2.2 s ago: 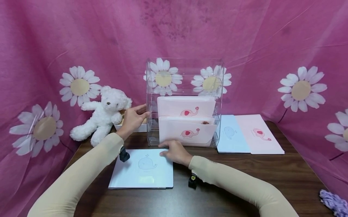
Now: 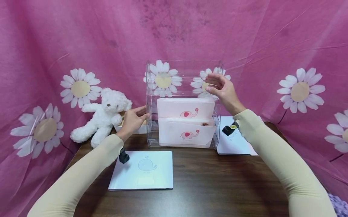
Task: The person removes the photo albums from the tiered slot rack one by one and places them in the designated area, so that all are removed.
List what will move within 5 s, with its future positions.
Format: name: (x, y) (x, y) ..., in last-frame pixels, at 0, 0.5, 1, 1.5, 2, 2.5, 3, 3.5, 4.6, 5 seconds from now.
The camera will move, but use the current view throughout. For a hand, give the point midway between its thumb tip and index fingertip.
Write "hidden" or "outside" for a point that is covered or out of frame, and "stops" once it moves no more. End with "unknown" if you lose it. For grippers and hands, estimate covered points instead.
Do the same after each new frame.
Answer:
pink elephant photo album: (185, 111) (185, 111) (185, 111) (182, 112) (180, 111) (180, 111) (180, 110) (185, 101) (197, 84) (206, 95)
right hand: (211, 81) (210, 91) (205, 96) (198, 102) (197, 103) (197, 100) (197, 98) (205, 86) (225, 72) (234, 82)

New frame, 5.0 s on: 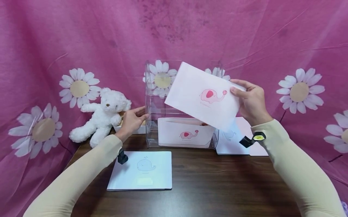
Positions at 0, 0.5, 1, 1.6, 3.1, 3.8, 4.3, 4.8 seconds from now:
pink elephant photo album: (204, 96) (207, 138) (206, 163) (203, 170) (197, 172) stops
right hand: (233, 82) (228, 118) (220, 143) (215, 152) (211, 156) stops

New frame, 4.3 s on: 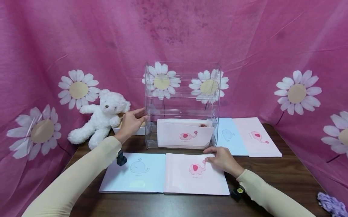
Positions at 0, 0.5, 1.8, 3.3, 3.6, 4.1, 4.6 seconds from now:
pink elephant photo album: (184, 134) (184, 134) (184, 134) (184, 134) (184, 134) (181, 134) (177, 134)
right hand: (209, 158) (209, 157) (216, 143) (207, 115) (203, 118) (198, 119) (193, 123)

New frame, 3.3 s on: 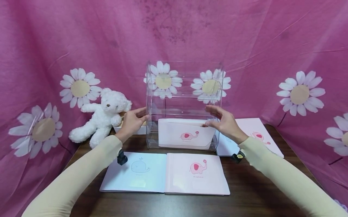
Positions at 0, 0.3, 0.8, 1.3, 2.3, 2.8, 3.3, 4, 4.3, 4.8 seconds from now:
pink elephant photo album: (186, 134) (186, 134) (183, 134) (178, 134) (177, 134) (177, 133) (180, 129) (185, 125) (189, 124) (196, 123)
right hand: (209, 115) (205, 118) (199, 119) (194, 123) (193, 123) (194, 121) (197, 116) (204, 112) (209, 110) (218, 109)

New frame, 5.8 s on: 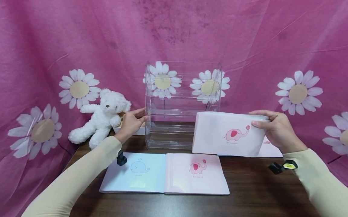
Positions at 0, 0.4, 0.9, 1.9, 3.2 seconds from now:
pink elephant photo album: (230, 134) (243, 142) (257, 160) (259, 175) (258, 176)
right hand: (255, 118) (267, 126) (275, 140) (267, 157) (265, 160)

